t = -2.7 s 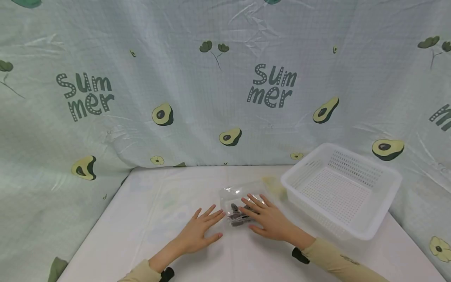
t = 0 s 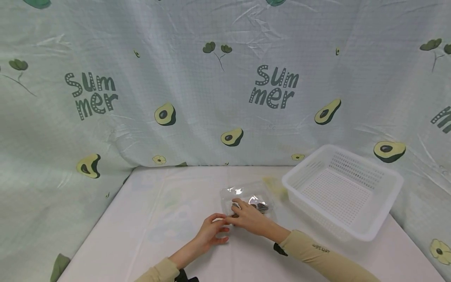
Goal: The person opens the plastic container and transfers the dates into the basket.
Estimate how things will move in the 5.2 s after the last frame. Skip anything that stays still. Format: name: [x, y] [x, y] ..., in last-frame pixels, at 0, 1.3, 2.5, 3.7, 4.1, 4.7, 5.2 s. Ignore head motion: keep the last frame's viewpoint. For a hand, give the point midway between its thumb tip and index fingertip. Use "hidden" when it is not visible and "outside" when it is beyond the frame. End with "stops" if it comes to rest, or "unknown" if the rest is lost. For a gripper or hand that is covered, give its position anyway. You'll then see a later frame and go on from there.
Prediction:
right hand: [227, 220] [229, 222] [253, 216] [271, 206] [272, 192] [269, 176] [265, 166]

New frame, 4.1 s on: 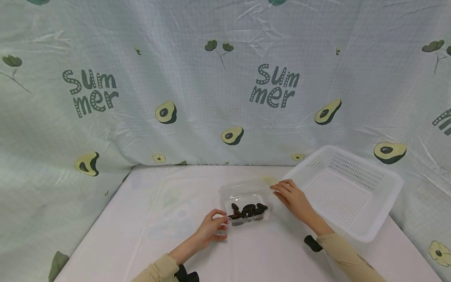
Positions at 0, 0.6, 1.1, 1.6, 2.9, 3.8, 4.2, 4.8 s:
left hand: [224, 216] [224, 216] [224, 217] [222, 214] [221, 206] [231, 201] [232, 203] [234, 202]
right hand: [269, 191] [267, 174] [263, 165] [261, 162] [261, 159] [254, 180] [250, 187] [245, 201]

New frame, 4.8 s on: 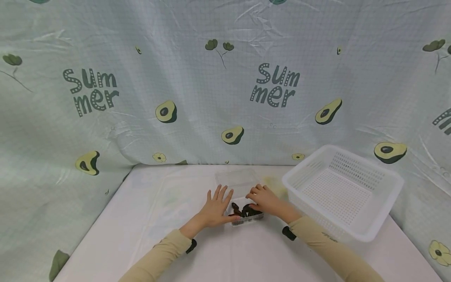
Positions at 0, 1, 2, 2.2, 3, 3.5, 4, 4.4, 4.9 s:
dark brown date: [248, 208] [248, 208] [248, 204] [251, 204] [267, 197] [288, 190] [311, 181] [326, 172] [330, 163]
right hand: [245, 202] [246, 206] [246, 203] [248, 203] [265, 196] [287, 190] [310, 180] [323, 172] [328, 162]

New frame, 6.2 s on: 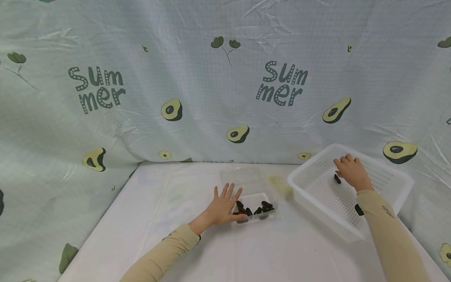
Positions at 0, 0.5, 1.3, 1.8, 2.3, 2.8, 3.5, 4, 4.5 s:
right hand: [334, 168] [334, 170] [321, 168] [306, 173] [285, 182] [266, 191] [246, 199] [240, 203] [237, 204]

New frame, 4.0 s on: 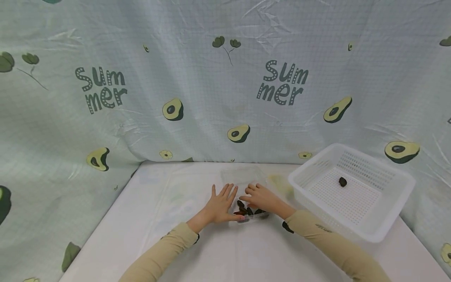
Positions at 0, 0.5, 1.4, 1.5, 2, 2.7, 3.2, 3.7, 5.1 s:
dark brown date: [240, 204] [241, 205] [245, 203] [247, 204] [254, 203] [270, 199] [293, 192] [311, 185] [341, 159]
right hand: [241, 202] [238, 203] [242, 203] [243, 203] [251, 203] [268, 198] [291, 193] [309, 184] [340, 159]

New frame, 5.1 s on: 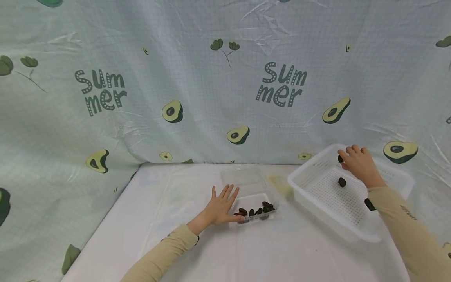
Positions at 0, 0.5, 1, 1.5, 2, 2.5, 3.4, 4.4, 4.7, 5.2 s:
dark brown date: [340, 159] [341, 165] [340, 167] [331, 179] stops
right hand: [339, 159] [339, 165] [338, 166] [340, 166] [329, 163] [319, 170] [283, 185] [264, 202] stops

